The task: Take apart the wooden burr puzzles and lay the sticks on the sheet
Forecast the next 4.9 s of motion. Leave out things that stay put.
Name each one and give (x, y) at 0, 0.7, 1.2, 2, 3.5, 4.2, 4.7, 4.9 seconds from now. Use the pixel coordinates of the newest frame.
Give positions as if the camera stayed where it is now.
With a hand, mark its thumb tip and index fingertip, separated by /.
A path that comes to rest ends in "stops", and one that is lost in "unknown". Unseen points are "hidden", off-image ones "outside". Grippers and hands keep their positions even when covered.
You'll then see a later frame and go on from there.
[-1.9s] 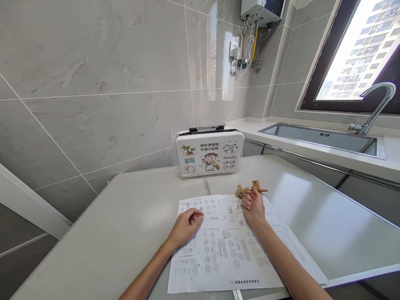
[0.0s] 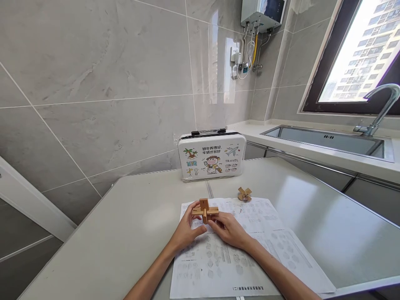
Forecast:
dark wooden cross burr puzzle: (205, 212) (204, 221) (205, 222) (208, 219) (212, 204) (208, 209) (207, 213) (208, 216)
left hand: (208, 226)/(203, 202) (213, 235)/(205, 204) (215, 240)/(207, 206) (217, 239)/(208, 208) (189, 207)/(189, 210) (188, 204)/(190, 206) (198, 209)/(199, 216) (199, 210)/(199, 218)
right hand: (210, 220)/(206, 224) (213, 214)/(210, 217) (212, 216)/(212, 219) (216, 212)/(218, 218) (220, 201)/(223, 210) (217, 207)/(220, 214) (216, 210)/(210, 210) (215, 215)/(206, 207)

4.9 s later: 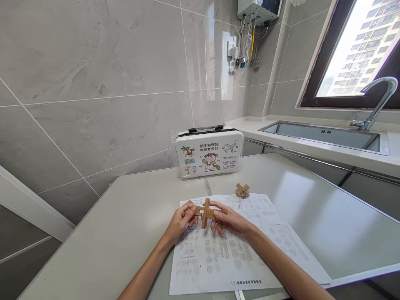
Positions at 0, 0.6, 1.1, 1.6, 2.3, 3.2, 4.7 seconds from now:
dark wooden cross burr puzzle: (206, 213) (207, 213) (207, 211) (207, 211) (206, 212) (201, 225) (195, 213)
left hand: (196, 208)/(197, 215) (196, 207)/(198, 213) (194, 205)/(197, 212) (194, 205)/(196, 211) (191, 203)/(190, 212) (198, 213)/(200, 214) (194, 218)/(196, 203)
right hand: (213, 212)/(203, 205) (213, 212)/(206, 205) (213, 209)/(210, 206) (213, 212)/(211, 205) (213, 205)/(211, 204) (209, 221)/(206, 216) (209, 218)/(205, 216)

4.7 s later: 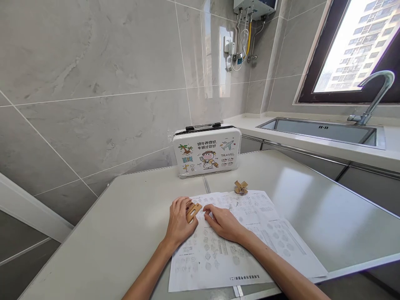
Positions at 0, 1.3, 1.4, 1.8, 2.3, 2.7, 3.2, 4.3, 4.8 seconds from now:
small light wooden burr puzzle: (241, 187) (241, 187) (241, 187) (241, 187) (240, 187) (240, 187) (233, 184) (199, 211) (201, 215)
left hand: (192, 216)/(194, 201) (199, 226)/(204, 231) (199, 226)/(204, 231) (199, 226)/(204, 231) (199, 226)/(204, 231) (199, 226)/(204, 231) (199, 226)/(205, 231) (206, 221)/(200, 203) (208, 228)/(205, 208)
right hand: (207, 216)/(204, 214) (216, 204)/(214, 204) (219, 201)/(217, 200) (225, 194)/(234, 189) (229, 191)/(239, 185) (232, 190)/(239, 184) (230, 191)/(232, 186) (208, 210)/(206, 212) (206, 226)/(207, 228)

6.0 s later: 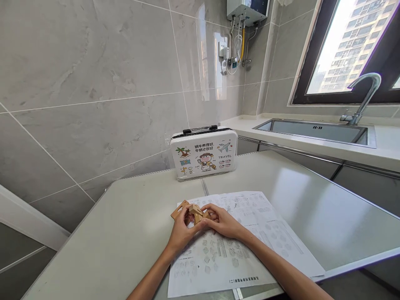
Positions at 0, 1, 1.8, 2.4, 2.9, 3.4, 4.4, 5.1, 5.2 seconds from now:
small light wooden burr puzzle: (199, 215) (196, 214) (197, 214) (206, 227) (202, 221) (198, 215) (199, 218) (200, 222) (200, 222)
left hand: (206, 222)/(199, 209) (195, 208)/(192, 207) (205, 222)/(200, 208) (214, 252)/(214, 224) (205, 232)/(210, 216) (202, 223)/(200, 211) (203, 221)/(197, 224) (206, 226)/(202, 227) (205, 225)/(202, 227)
right hand: (203, 221)/(201, 213) (203, 223)/(200, 218) (205, 212)/(201, 214) (213, 200)/(208, 204) (213, 200)/(208, 203) (207, 208)/(205, 209) (207, 218)/(205, 218) (209, 221)/(207, 218) (210, 220)/(207, 217)

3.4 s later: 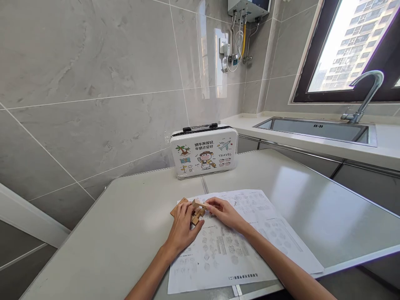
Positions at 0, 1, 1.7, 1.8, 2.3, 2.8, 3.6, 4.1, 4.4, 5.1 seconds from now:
left hand: (201, 221)/(200, 209) (203, 219)/(197, 221) (205, 223)/(201, 225) (205, 223)/(202, 225) (203, 221)/(204, 213) (199, 219)/(200, 210) (163, 206)/(165, 209) (163, 206)/(165, 208) (163, 206)/(165, 208) (167, 206)/(170, 208)
right hand: (207, 206)/(204, 207) (207, 216)/(204, 215) (209, 219)/(207, 216) (209, 218)/(207, 215) (209, 220)/(205, 215) (210, 219)/(205, 214) (215, 214)/(211, 219) stops

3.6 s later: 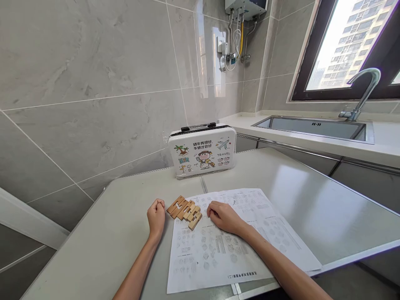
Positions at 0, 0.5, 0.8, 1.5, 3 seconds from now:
left hand: (162, 206)/(164, 210) (162, 206)/(164, 208) (162, 206)/(164, 208) (166, 206)/(169, 208) (174, 204)/(176, 204)

